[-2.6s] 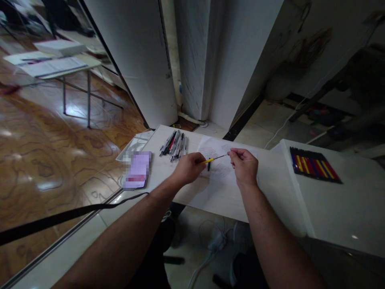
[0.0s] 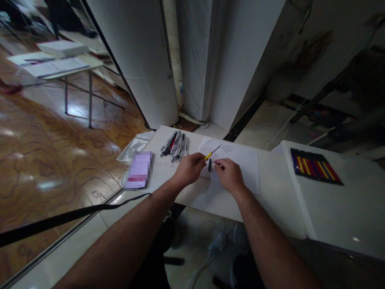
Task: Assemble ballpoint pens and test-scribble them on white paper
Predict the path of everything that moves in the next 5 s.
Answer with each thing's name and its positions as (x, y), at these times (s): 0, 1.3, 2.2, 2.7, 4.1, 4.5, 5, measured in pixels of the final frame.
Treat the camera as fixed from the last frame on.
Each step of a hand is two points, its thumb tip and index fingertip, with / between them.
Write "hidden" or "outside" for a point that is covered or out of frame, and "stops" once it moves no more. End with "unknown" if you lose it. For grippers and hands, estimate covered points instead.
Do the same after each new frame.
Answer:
yellow pen barrel: (206, 158) (202, 154) (211, 158) (211, 160) (214, 164) stops
thin pen refill: (216, 149) (208, 144) (215, 146) (216, 149) (220, 154) stops
black pen grip tip: (210, 165) (220, 167) (224, 162) (225, 159) stops
left hand: (204, 162)/(206, 164) (203, 159)/(204, 161) (212, 162)/(211, 163) (212, 165)/(211, 164) (213, 168)/(216, 163) stops
right hand: (216, 165)/(212, 163) (219, 169)/(219, 168) (222, 165)/(220, 161) (224, 161)/(223, 157) (226, 155)/(226, 152) stops

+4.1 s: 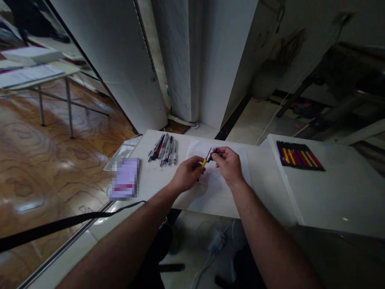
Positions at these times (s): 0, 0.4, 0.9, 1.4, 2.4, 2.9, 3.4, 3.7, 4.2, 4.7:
black pen grip tip: (211, 157) (210, 156) (210, 157) (210, 157) (210, 157) (209, 157) (212, 157) (221, 151) (221, 150) (217, 153)
right hand: (213, 154)/(214, 151) (211, 154)/(212, 152) (211, 155)/(213, 152) (210, 156)/(212, 153) (209, 157)/(212, 154) (209, 156)/(211, 154) (213, 154)/(215, 152) (224, 148)/(227, 145) (225, 148)/(229, 145) (219, 150)/(222, 148)

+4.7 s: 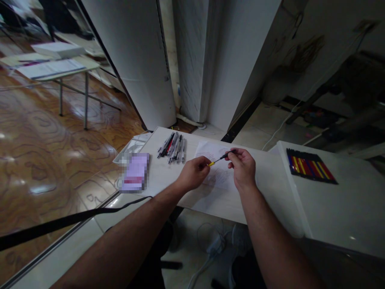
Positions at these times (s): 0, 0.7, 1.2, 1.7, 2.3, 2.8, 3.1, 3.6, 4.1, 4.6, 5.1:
black pen grip tip: (227, 155) (219, 158) (218, 159) (217, 160) (216, 162) (216, 163) (217, 162) (217, 162) (217, 160) stops
right hand: (229, 153)/(232, 150) (222, 156)/(224, 154) (220, 157)/(223, 154) (219, 157)/(222, 156) (217, 158)/(219, 157) (217, 157)/(222, 165) (218, 157)/(220, 155) (219, 157)/(223, 162) (221, 156)/(220, 153) (219, 157)/(223, 161) (222, 155)/(221, 154)

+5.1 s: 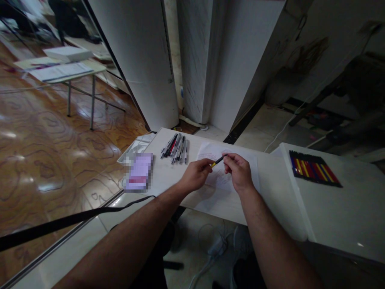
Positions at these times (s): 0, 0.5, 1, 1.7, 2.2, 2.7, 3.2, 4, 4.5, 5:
black pen grip tip: (220, 160) (220, 162) (220, 161) (220, 162) (220, 163) (220, 162) (220, 163) (220, 163) (222, 159) (231, 155)

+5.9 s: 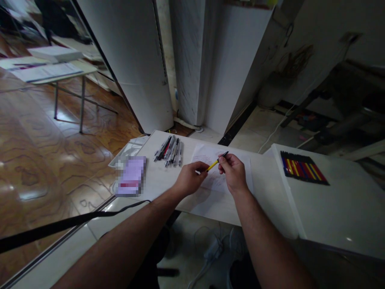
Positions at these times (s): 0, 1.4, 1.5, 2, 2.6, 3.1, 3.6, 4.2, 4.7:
yellow pen barrel: (212, 165) (229, 165) (227, 166) (224, 170) stops
black pen grip tip: (223, 157) (211, 167) (210, 169) (208, 172) (208, 172) (209, 171) stops
left hand: (206, 173)/(210, 169) (194, 172)/(199, 169) stops
right hand: (220, 157)/(220, 157) (212, 166)/(210, 164) (211, 167)/(210, 166) stops

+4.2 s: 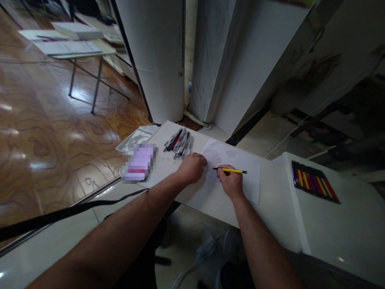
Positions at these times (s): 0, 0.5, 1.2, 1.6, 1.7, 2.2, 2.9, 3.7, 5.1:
yellow pen barrel: (234, 171) (234, 170) (235, 171) (219, 173) (217, 172) (218, 166) (220, 165) (221, 167) (224, 161)
black pen grip tip: (218, 169) (219, 168) (220, 166) (225, 158) (226, 158) (229, 157) (234, 160) (234, 161) (222, 147)
left hand: (202, 168)/(207, 166) (202, 168)/(207, 166) (201, 168)/(207, 166) (208, 164)/(210, 164) (213, 165)/(213, 167) (218, 170)/(218, 171) (217, 170)/(219, 168) (217, 171)/(220, 170) (228, 168)/(224, 169)
right hand: (219, 168)/(218, 167) (220, 168)/(219, 167) (221, 167)/(219, 165) (226, 166)/(221, 157) (227, 165)/(222, 157) (225, 162)/(232, 157) (229, 159)/(232, 159) (227, 161)/(230, 161) (225, 174)/(225, 174)

